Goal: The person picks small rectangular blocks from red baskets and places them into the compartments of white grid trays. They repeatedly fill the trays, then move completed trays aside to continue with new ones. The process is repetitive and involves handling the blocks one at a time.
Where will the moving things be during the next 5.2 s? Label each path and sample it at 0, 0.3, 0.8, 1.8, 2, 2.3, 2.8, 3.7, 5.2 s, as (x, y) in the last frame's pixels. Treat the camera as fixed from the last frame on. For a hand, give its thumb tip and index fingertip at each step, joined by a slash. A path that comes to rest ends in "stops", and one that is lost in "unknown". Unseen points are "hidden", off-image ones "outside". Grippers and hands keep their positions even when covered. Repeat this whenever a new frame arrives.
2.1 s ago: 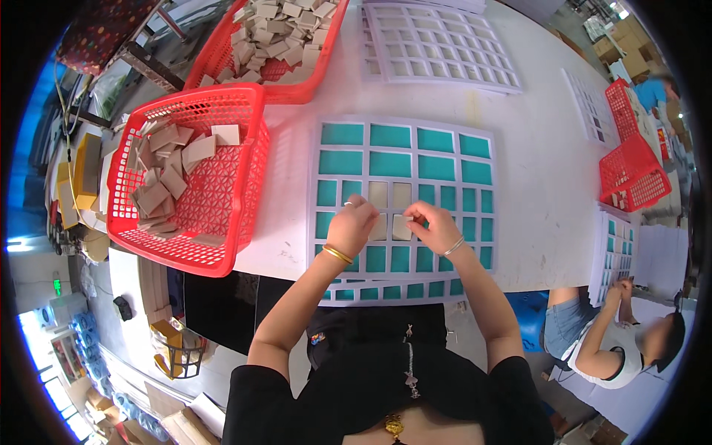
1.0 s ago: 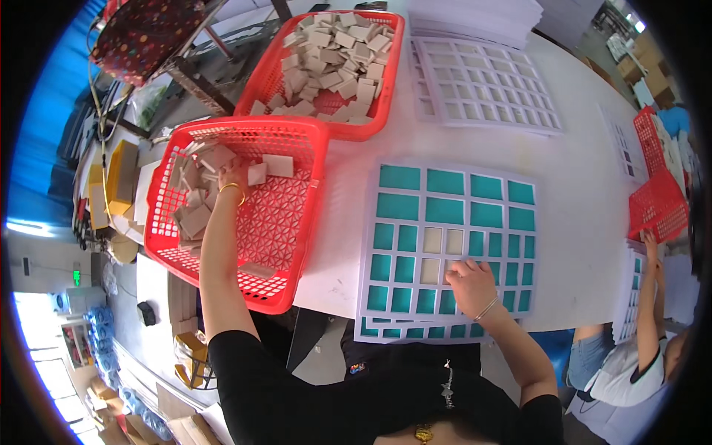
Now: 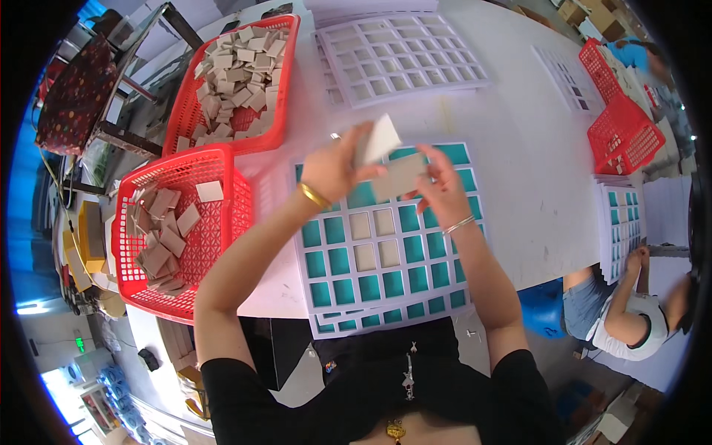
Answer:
white grid tray with teal compartments: (387, 221) (387, 221) (387, 221) (387, 221) (385, 221) (385, 220) (512, 214) (532, 209) hidden
large beige rectangular block: (379, 139) (359, 158) (361, 164) (361, 164) (361, 164) (361, 164) (361, 164) (361, 164) hidden
large beige rectangular block: (399, 177) (433, 175) (376, 189) (367, 192) (367, 192) (367, 192) (367, 192) (367, 192) hidden
left hand: (385, 171)/(368, 136) (357, 172)/(358, 146) (329, 169)/(344, 162) (294, 180)/(290, 164) (296, 227)/(285, 214) (306, 250)/(291, 231) (441, 250)/(433, 216) (269, 118)/(258, 97) (368, 178)/(364, 185)
right hand: (417, 179)/(418, 151) (446, 185)/(451, 161) (391, 186)/(394, 171) (413, 183)/(410, 161) (479, 197)/(496, 188) (480, 219)/(488, 209) (591, 221)/(591, 217) (534, 193)/(541, 169) (379, 182)/(384, 162)

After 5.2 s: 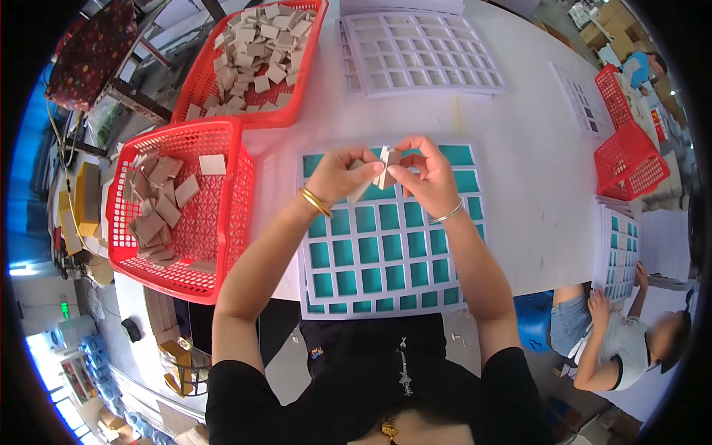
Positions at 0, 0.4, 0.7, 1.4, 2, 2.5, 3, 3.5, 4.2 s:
small beige block: (387, 167) (367, 206) (368, 220) stops
small beige block: hidden (346, 198) (328, 215) (388, 199) (390, 217) stops
small beige block: (359, 189) (336, 223) (321, 240) (350, 229) (351, 223) (384, 236) (394, 249) (396, 248) (391, 251)
small beige block: (355, 192) (332, 227) (319, 243) (348, 234) (345, 226) (361, 238) (372, 251) stops
left hand: (381, 164)/(376, 171) (333, 196)/(340, 199) (316, 213)/(323, 215) (348, 218)/(351, 210) (347, 222)/(346, 210) (357, 233)/(358, 223) (367, 245)/(367, 241) (272, 228)/(278, 223) (174, 175)/(163, 163)
right hand: (391, 169)/(399, 150) (373, 205)/(374, 191) (367, 213)/(366, 208) (388, 202)/(390, 188) (396, 208)/(392, 201) (390, 233)/(391, 222) (399, 243)/(399, 236) (404, 253)/(405, 255) (390, 252)/(386, 239)

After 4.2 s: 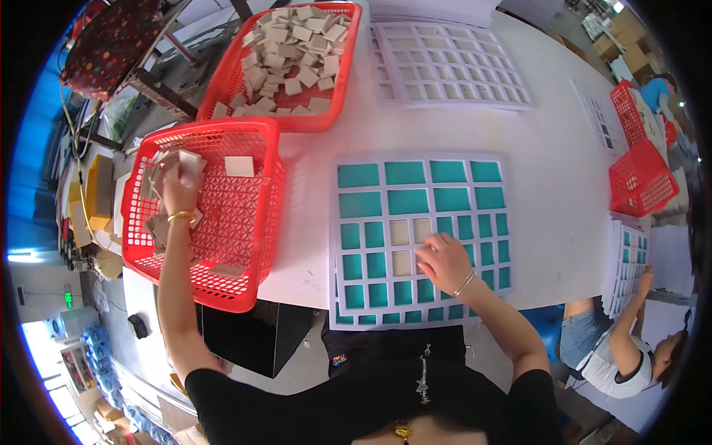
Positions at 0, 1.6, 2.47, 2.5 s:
large beige rectangular block: (190, 164) (409, 173) stops
large beige rectangular block: (189, 174) (405, 200) stops
left hand: (199, 172)/(188, 159) (376, 177)/(399, 178) (349, 258)/(331, 235) (348, 257)/(330, 234)
right hand: (421, 263)/(418, 251) (419, 197)/(423, 188) (509, 244)/(515, 240) (511, 243)/(516, 240)

